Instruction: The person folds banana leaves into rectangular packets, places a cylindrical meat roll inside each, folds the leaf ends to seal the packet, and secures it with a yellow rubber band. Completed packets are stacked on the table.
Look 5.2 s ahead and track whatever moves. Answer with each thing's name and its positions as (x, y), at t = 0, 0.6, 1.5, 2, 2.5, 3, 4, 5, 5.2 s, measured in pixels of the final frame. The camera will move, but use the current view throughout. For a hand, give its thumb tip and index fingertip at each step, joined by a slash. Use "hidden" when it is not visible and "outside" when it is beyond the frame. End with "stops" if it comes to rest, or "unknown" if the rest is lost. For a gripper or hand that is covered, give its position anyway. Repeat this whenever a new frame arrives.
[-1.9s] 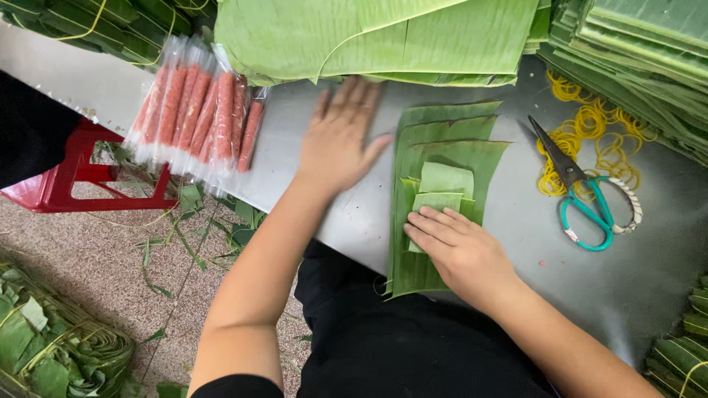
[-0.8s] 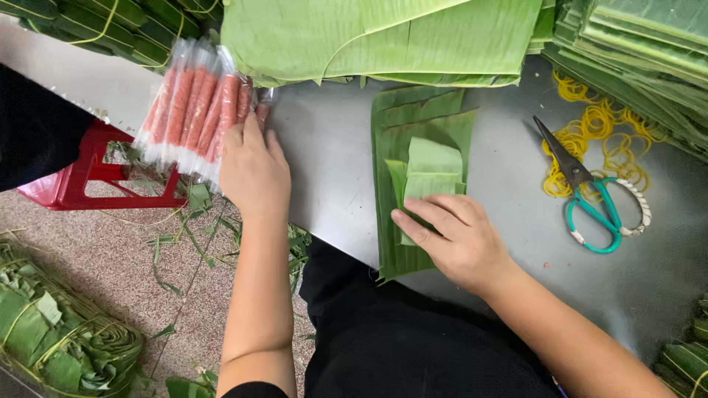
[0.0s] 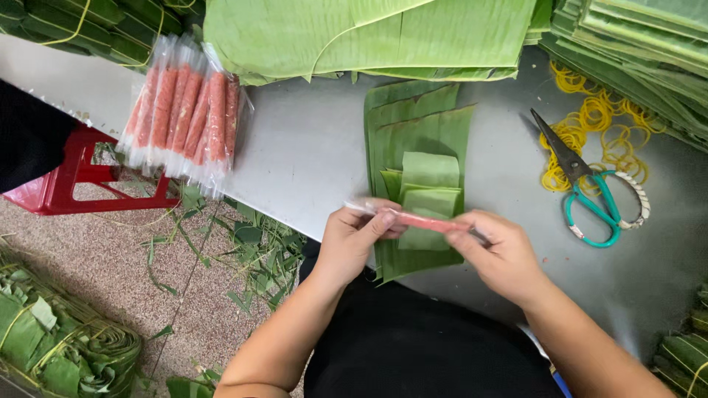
small light green leaf pieces: (427, 197) (423, 191) (421, 170) (418, 214) hidden hidden hidden hidden hidden
dark green banana leaf wrapper: (419, 190) (419, 190) (419, 190) (419, 190) (422, 185) (423, 173) (411, 211) (426, 252) (438, 255)
left hand: (390, 211)/(396, 207) (412, 246)/(411, 218) (414, 217)/(420, 198) (407, 265)/(414, 246) (418, 247)/(420, 226) (415, 211)/(417, 194) (433, 233)/(434, 198) (427, 261)/(435, 204) (415, 259)/(448, 228)
right hand: (452, 234)/(446, 231) (442, 249)/(439, 217) (439, 194)/(430, 172) (437, 257)/(433, 225) (436, 247)/(434, 218) (435, 221)/(430, 195) (437, 208)/(420, 171) (420, 272)/(416, 224) (428, 260)/(420, 239)

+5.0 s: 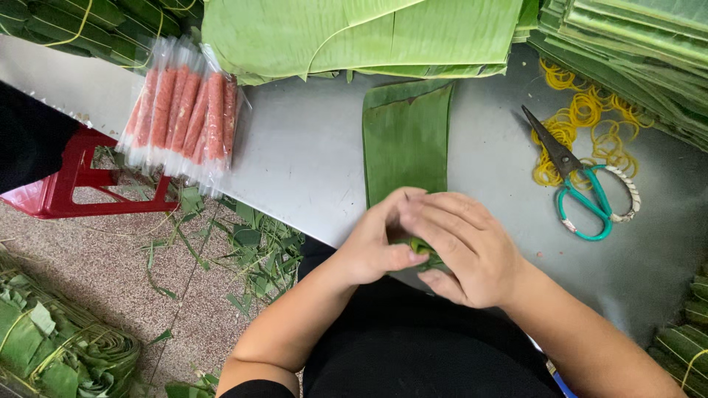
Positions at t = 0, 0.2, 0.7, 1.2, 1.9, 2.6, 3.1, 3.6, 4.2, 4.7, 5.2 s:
dark green banana leaf wrapper: (420, 245) (433, 248) (433, 239) (446, 253) (421, 231) (384, 214) (371, 223) (399, 217) (304, 180) (252, 125) (252, 125)
yellow rubber band: hidden hidden hidden hidden (478, 192) (398, 240) (384, 225) (394, 218) (315, 177) (263, 125) (263, 125)
light green banana leaf: (404, 33) (404, 33) (404, 33) (404, 33) (404, 33) (404, 33) (404, 33) (404, 33) (394, 28) (408, 22) (405, 144)
left hand: (423, 256)/(431, 200) (411, 253)/(444, 224) (420, 285)/(418, 190) (441, 286)/(441, 206) (426, 288)/(420, 187) (382, 259)/(386, 170) (407, 242)/(351, 181) (426, 259)/(392, 169) (324, 217)/(299, 143) (293, 171)/(304, 131) (343, 162)/(357, 148)
right hand: (415, 266)/(411, 218) (423, 254)/(415, 233) (449, 217)/(440, 192) (458, 218)/(449, 214) (498, 201)/(497, 191) (407, 265)/(410, 264) (467, 211)/(427, 179) (428, 251)/(409, 213) (432, 96)/(406, 68) (427, 97)/(410, 68) (417, 187)/(405, 191)

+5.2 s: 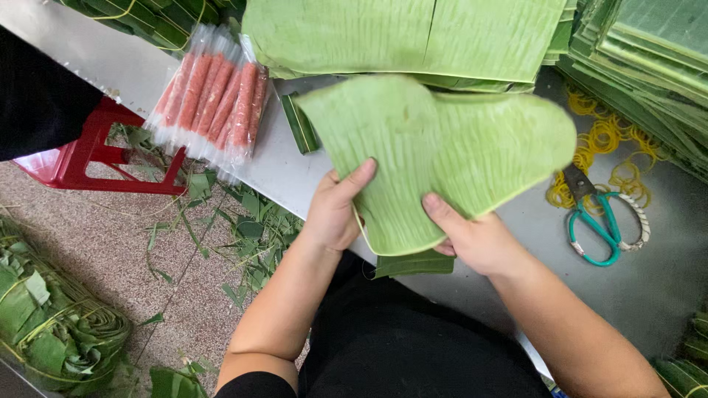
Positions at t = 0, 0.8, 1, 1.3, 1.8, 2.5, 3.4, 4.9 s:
light green banana leaf: (426, 158) (458, 209) (383, 176) (454, 201) (257, 142) (410, 242) (421, 196) (431, 186)
left hand: (369, 169)/(382, 157) (418, 217)/(420, 214) (338, 163)/(345, 149) (415, 213)/(418, 184) (250, 140)/(254, 116) (404, 209)/(430, 205) (376, 201)/(376, 177) (413, 207)/(403, 206)
right hand: (438, 201)/(424, 204) (469, 214)/(453, 229) (520, 225)/(503, 263) (452, 234)/(443, 225) outside/(687, 177) (426, 253)/(408, 230) (439, 229)/(429, 203) (446, 214)/(458, 216)

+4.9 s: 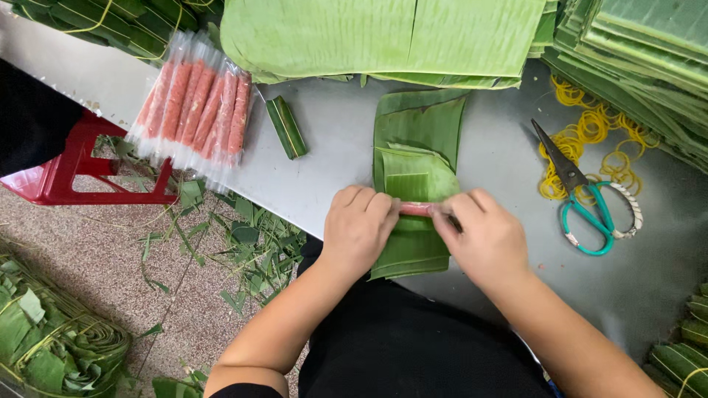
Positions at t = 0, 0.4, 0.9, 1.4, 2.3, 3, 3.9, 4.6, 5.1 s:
dark green banana leaf wrapper: (416, 188) (416, 188) (416, 188) (416, 188) (420, 179) (414, 155) (405, 214) (431, 263) (446, 267)
light green banana leaf: (416, 186) (412, 179) (408, 171) (399, 211) hidden hidden hidden hidden hidden
left hand: (400, 207)/(389, 207) (414, 214)/(413, 196) (404, 190)/(400, 173) (400, 267)/(406, 251) (402, 217)/(402, 197) (407, 181)/(410, 141) (425, 230)/(410, 208) (426, 271)/(430, 216) (413, 263)/(447, 252)
right hand: (432, 213)/(444, 215) (427, 213)/(426, 194) (425, 196)/(420, 178) (418, 229)/(409, 207) (421, 221)/(421, 200) (427, 182)/(422, 147) (426, 262)/(414, 226) (424, 285)/(419, 233) (414, 275)/(417, 250)

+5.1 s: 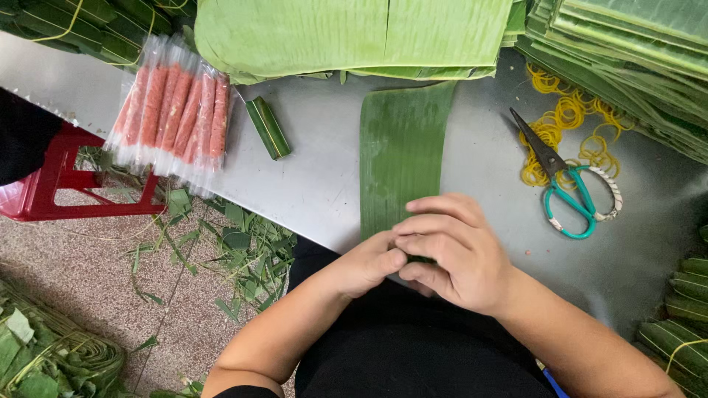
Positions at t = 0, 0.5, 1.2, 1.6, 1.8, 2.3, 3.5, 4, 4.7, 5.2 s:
dark green banana leaf wrapper: (418, 259) (436, 254) (434, 252) (434, 224) (420, 219) (394, 187) (423, 214) (371, 213) (286, 139) (286, 139)
yellow rubber band: hidden hidden hidden (543, 131) (445, 196) (407, 223) (412, 213) (378, 211) (281, 140) (281, 140)
light green banana leaf: (351, 36) (351, 36) (351, 36) (351, 36) (351, 36) (351, 36) (351, 36) (351, 36) (393, 59) (343, 116)
left hand: (398, 256)/(435, 242) (421, 287)/(437, 210) (431, 295)/(425, 207) (427, 279)/(420, 183) (402, 273)/(421, 174) (410, 242)/(379, 151) (435, 259)/(415, 166) (377, 257)/(365, 166) (340, 160)/(340, 109) (354, 160)/(356, 131)
right hand: (399, 268)/(400, 243) (442, 222)/(427, 212) (574, 117)/(578, 109) (541, 148)/(542, 141) (447, 213)/(449, 204) (419, 270)/(421, 266) (432, 244)/(419, 208) (438, 153)/(433, 148) (479, 65)/(475, 33) (422, 233)/(414, 200)

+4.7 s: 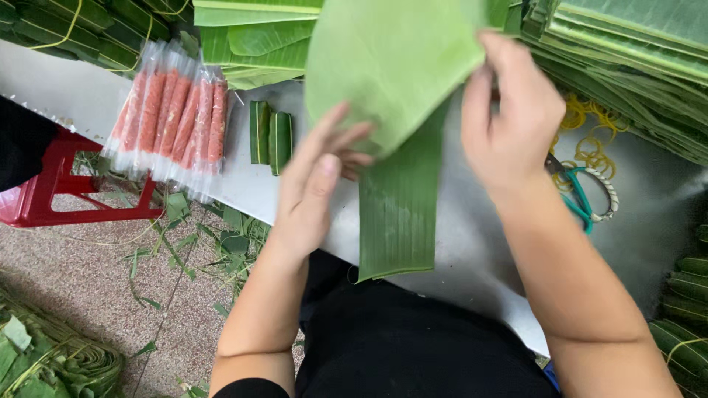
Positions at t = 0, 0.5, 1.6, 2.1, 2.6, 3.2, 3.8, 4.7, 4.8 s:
light green banana leaf: (393, 64) (345, 121) (395, 164) (140, 167) (86, 279) (402, 235) (406, 219) (398, 195) (400, 196)
plastic-wrapped pink meat roll: hidden hidden hidden hidden hidden hidden hidden (231, 134) (290, 179)
left hand: (341, 164)/(341, 114) (355, 165)/(357, 135) (397, 186)/(399, 176) (128, 171)/(139, 127) (36, 289)/(23, 262) (401, 219)/(414, 211) (382, 220)/(380, 200) (253, 160)/(227, 129) (304, 193)/(303, 164)
right hand: (478, 69)/(473, 37) (424, 236)/(416, 202) (440, 203)/(433, 184) (572, 146)/(530, 168) (364, 295)/(352, 236) (403, 308)/(395, 247) (419, 229)/(409, 206) (387, 251)/(381, 219) (391, 242)/(384, 203)

